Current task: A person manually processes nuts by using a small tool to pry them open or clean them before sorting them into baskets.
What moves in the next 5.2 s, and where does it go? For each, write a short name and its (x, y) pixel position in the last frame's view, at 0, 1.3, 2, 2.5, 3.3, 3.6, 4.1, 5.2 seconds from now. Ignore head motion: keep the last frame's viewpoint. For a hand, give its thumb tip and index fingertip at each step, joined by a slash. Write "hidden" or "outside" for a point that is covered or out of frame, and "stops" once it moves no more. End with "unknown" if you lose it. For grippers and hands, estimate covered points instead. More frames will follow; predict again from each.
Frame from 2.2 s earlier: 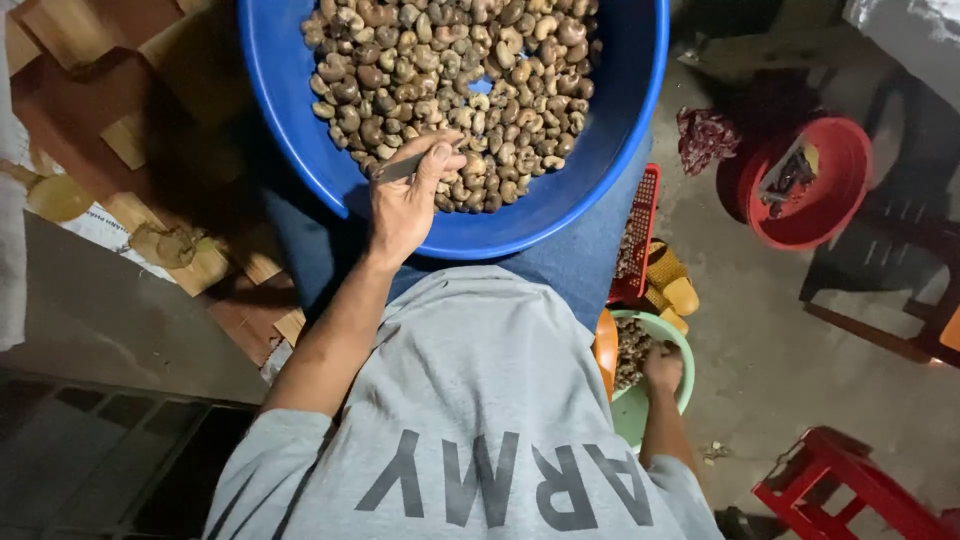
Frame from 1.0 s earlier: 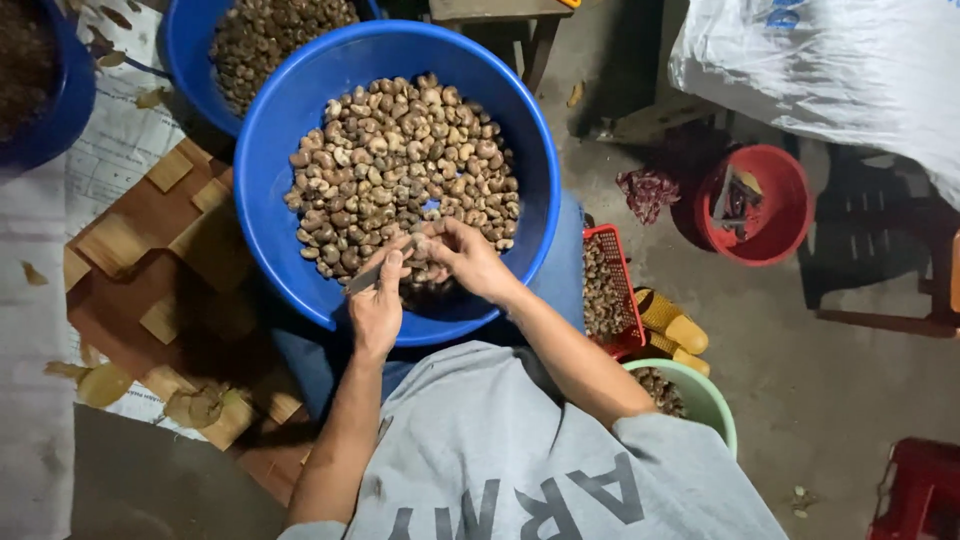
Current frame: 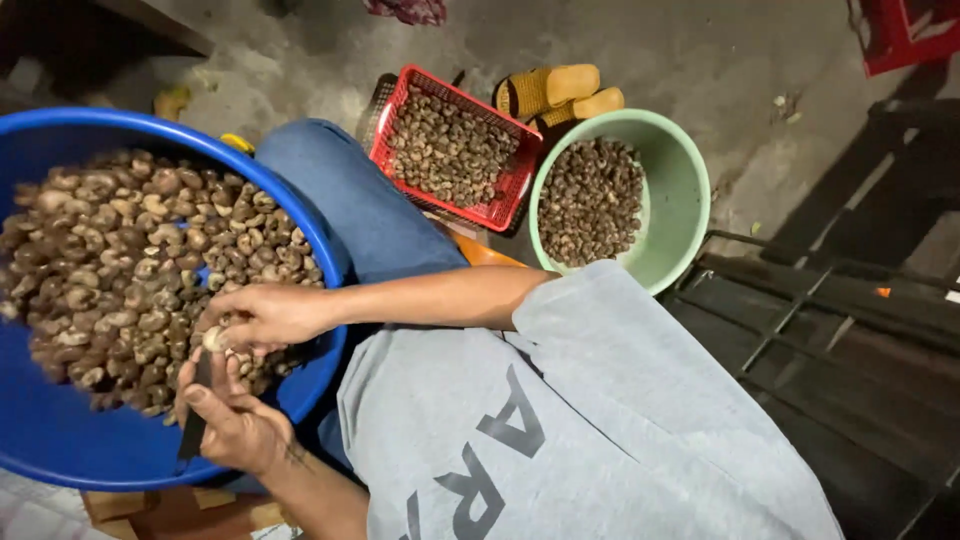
small metal knife: (197, 405) (211, 411) (213, 398) (226, 384) (205, 411) (196, 417) (200, 423) (200, 414)
cashew nut: hidden hidden hidden hidden (232, 337) (221, 344) (222, 350) (220, 356)
left hand: (189, 393)/(191, 365) (210, 374)/(211, 353) (209, 366)/(214, 343) (225, 361)/(227, 341) (200, 381)/(205, 358) (189, 385)/(191, 357) stops
right hand: (226, 340)/(207, 338) (453, 165)/(454, 157) (306, 198)/(279, 189) (201, 213)/(175, 204) (252, 326)/(237, 308) (241, 337)/(227, 320) (239, 344)/(222, 321) (235, 356)/(215, 332)

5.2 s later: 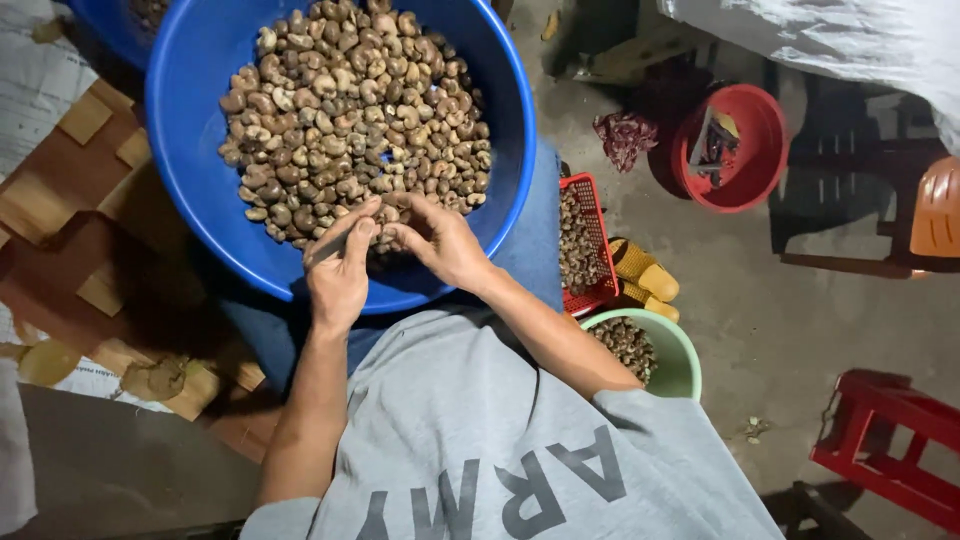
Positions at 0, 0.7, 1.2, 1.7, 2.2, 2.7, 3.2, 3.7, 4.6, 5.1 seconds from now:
cashew nut: (386, 219) (392, 215) (488, 210) hidden hidden hidden hidden hidden hidden hidden
cashew nut: hidden hidden hidden hidden hidden hidden (396, 207) (402, 227) (395, 226) (397, 220)
left hand: (361, 221)/(373, 205) (367, 225)/(376, 207) (362, 223)/(376, 206) (371, 215)/(386, 204) (367, 217)/(379, 204) (369, 216)/(379, 205) (364, 217)/(375, 204) (384, 224)/(395, 214) (382, 223)/(389, 212) (380, 223)/(388, 213)
right hand: (389, 229)/(390, 199) (407, 214)/(390, 215) (496, 220)/(487, 206) (626, 338)/(637, 345) (461, 171)/(451, 147) (451, 147)/(446, 131) (399, 206)/(399, 184) (399, 227)/(396, 191) (396, 230)/(391, 204) (400, 228)/(389, 211)

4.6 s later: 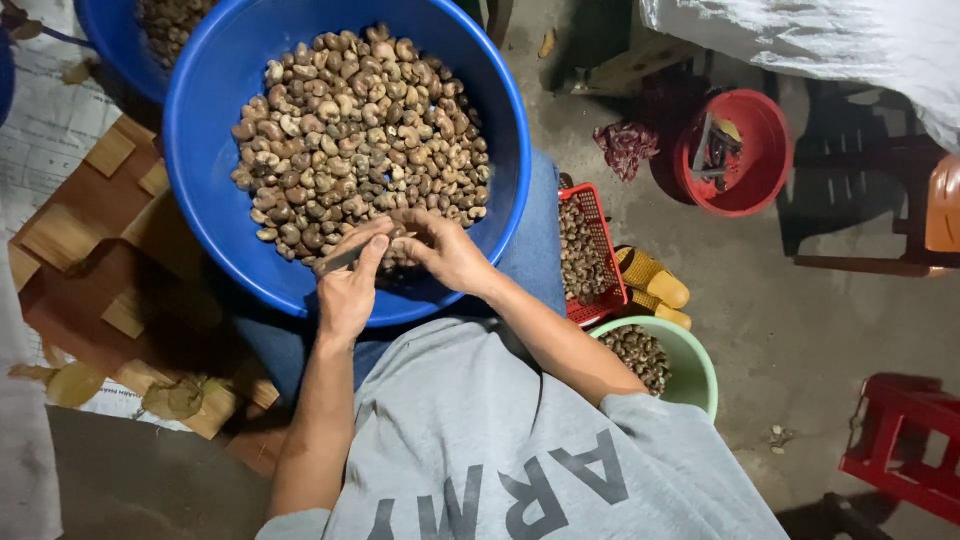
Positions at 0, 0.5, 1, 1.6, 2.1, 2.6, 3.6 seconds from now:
cashew nut: (398, 240) (400, 234) (424, 236) hidden hidden hidden hidden
right hand: (399, 243)/(394, 219) (403, 242)/(392, 226) (433, 239)/(423, 208) (651, 325)/(664, 314) (467, 174)/(461, 165) (419, 207)/(418, 206) (404, 228)/(398, 211)

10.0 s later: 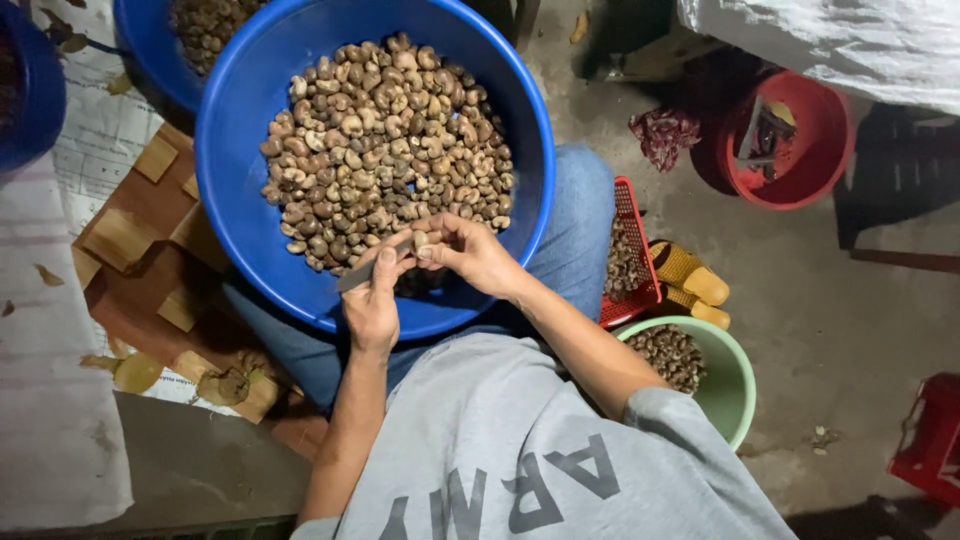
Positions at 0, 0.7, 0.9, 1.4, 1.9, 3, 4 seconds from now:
cashew nut: (422, 240) (419, 239) (418, 241) (414, 239) (411, 235) (553, 223) hidden
right hand: (424, 253)/(416, 227) (424, 248)/(417, 223) (426, 250)/(418, 225) (419, 248)/(414, 220) (427, 234)/(411, 217) (550, 229)/(550, 214) (667, 258)/(673, 240)

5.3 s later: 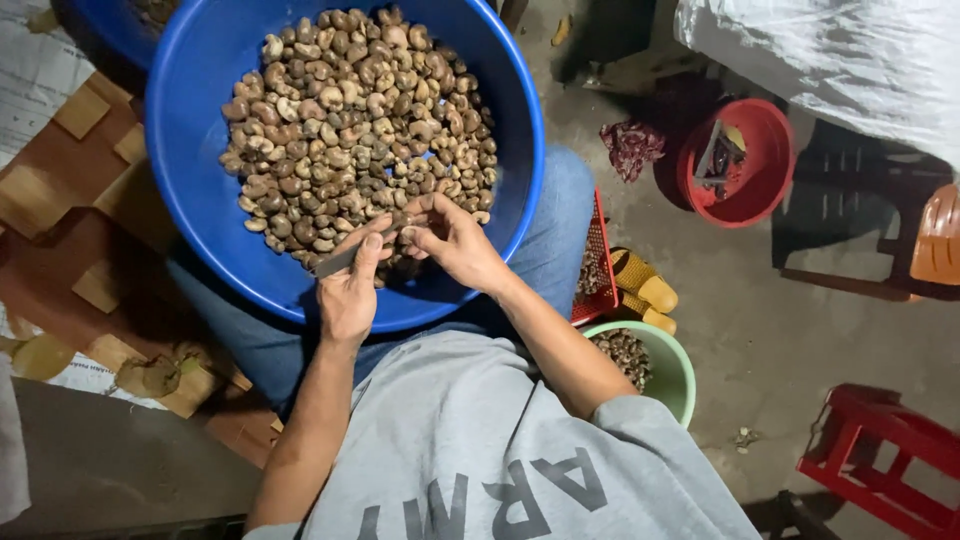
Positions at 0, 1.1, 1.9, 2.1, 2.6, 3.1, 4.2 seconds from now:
cashew nut: (403, 228) (401, 233) (403, 223) (400, 223) (399, 226) (560, 228) hidden
right hand: (414, 231)/(408, 212) (407, 232)/(401, 212) (413, 227)/(407, 203) (410, 228)/(404, 204) (408, 233)/(404, 207) (556, 233)/(566, 217) (454, 123)/(452, 104)

